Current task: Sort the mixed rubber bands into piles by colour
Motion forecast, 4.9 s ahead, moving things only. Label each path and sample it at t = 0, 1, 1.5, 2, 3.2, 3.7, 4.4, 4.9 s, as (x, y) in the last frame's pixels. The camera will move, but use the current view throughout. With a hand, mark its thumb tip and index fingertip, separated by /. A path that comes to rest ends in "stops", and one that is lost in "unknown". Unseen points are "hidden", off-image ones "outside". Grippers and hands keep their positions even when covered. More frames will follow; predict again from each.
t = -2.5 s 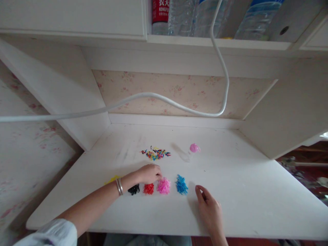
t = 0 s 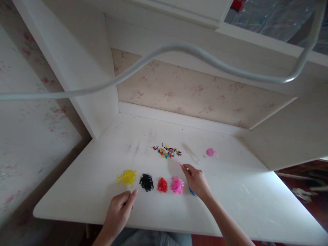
left hand: (135, 194)/(128, 210) (137, 194)/(131, 208) (137, 194)/(131, 208) (139, 195)/(133, 209) (144, 196)/(137, 209) (144, 196)/(136, 209) (145, 196)/(136, 210) (161, 183)/(155, 192)
right hand: (184, 166)/(181, 167) (183, 169)/(182, 173) (177, 158)/(177, 156) (175, 156)/(176, 158) (202, 186)/(197, 186) (203, 186)/(198, 185) (202, 186)/(199, 186) (211, 193)/(207, 192)

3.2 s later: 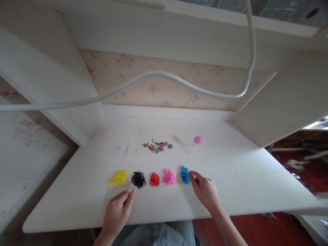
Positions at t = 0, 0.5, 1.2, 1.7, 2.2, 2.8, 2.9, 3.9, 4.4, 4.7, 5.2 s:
yellow rubber band: hidden hidden hidden hidden hidden (152, 150) (153, 150) (117, 182) hidden hidden hidden
left hand: (134, 194)/(128, 207) (134, 193)/(127, 207) (135, 193)/(127, 208) (148, 178)/(144, 187) (154, 154)/(152, 154) (152, 151)/(150, 153) (153, 151)/(151, 152) (115, 184)/(117, 183) (117, 192)/(118, 190) (122, 194)/(123, 191) (121, 193)/(122, 189)
right hand: (191, 174)/(188, 174) (192, 174)/(189, 174) (191, 174)/(189, 174) (201, 179)/(199, 179) (200, 176)/(198, 176) (200, 176)/(198, 177) (199, 176)/(197, 177) (155, 154)/(157, 152) (153, 151)/(155, 151) (156, 149)/(157, 148) (157, 148)/(156, 149)

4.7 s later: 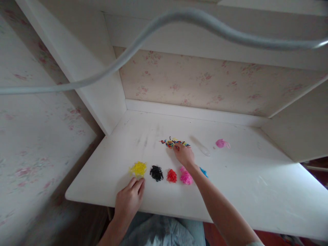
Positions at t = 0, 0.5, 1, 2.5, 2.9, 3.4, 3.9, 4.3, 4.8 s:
blue rubber band: hidden hidden (174, 148) hidden (195, 172) (195, 173) (200, 175) stops
left hand: (143, 183)/(143, 181) (142, 182)/(142, 179) (142, 183)/(142, 180) (143, 182)/(143, 180) (165, 174)/(165, 174) (172, 164)/(172, 165) (174, 160)/(173, 162) (179, 150)/(176, 150) (176, 149)/(174, 150)
right hand: (175, 147)/(175, 146) (175, 145)/(174, 146) (176, 148)/(174, 145) (210, 175)/(207, 176) (218, 182)/(214, 182) (201, 174)/(196, 173) (207, 174)/(203, 177) (222, 190)/(217, 190) (219, 189)/(213, 189)

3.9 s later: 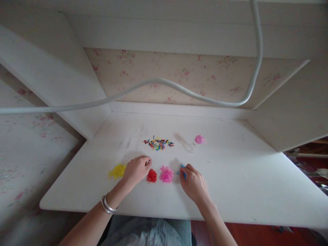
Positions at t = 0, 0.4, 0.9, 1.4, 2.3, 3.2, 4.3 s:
blue rubber band: hidden hidden hidden (150, 147) (150, 156) (164, 155) (182, 168)
left hand: (150, 161)/(151, 162) (158, 150)/(157, 150) (155, 149)/(155, 149) (152, 148)/(151, 150) (149, 151)/(149, 155) (153, 177)/(154, 181) (132, 183)/(133, 181)
right hand: (183, 172)/(181, 175) (197, 187)/(194, 187) (194, 186)/(191, 186) (193, 186)/(190, 185) (192, 181)/(189, 180) (167, 156)/(165, 158) (186, 170)/(183, 173)

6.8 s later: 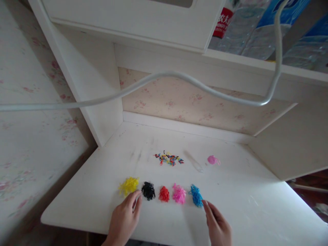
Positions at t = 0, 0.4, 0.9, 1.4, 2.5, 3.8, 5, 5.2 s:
left hand: (141, 198)/(141, 192) (155, 184)/(156, 183) (164, 164)/(161, 163) (162, 163)/(160, 164) (160, 201)/(161, 198) (147, 212)/(141, 224) (159, 197)/(154, 207) (170, 180)/(167, 184)

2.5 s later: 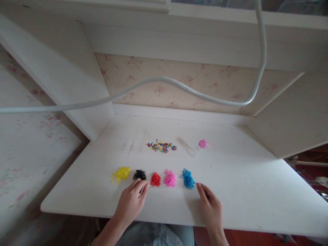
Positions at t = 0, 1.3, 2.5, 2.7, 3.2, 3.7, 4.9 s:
yellow rubber band: hidden hidden hidden hidden hidden (160, 146) (129, 164)
left hand: (147, 187)/(150, 184) (134, 197)/(129, 208) (145, 184)/(141, 193) (156, 167)/(155, 171) (162, 152)/(161, 150) (161, 148)/(160, 148) (130, 165)/(129, 162)
right hand: (198, 186)/(196, 185) (160, 160)/(160, 162) (197, 185)/(196, 185) (202, 190)/(201, 189) (199, 190)/(196, 189) stops

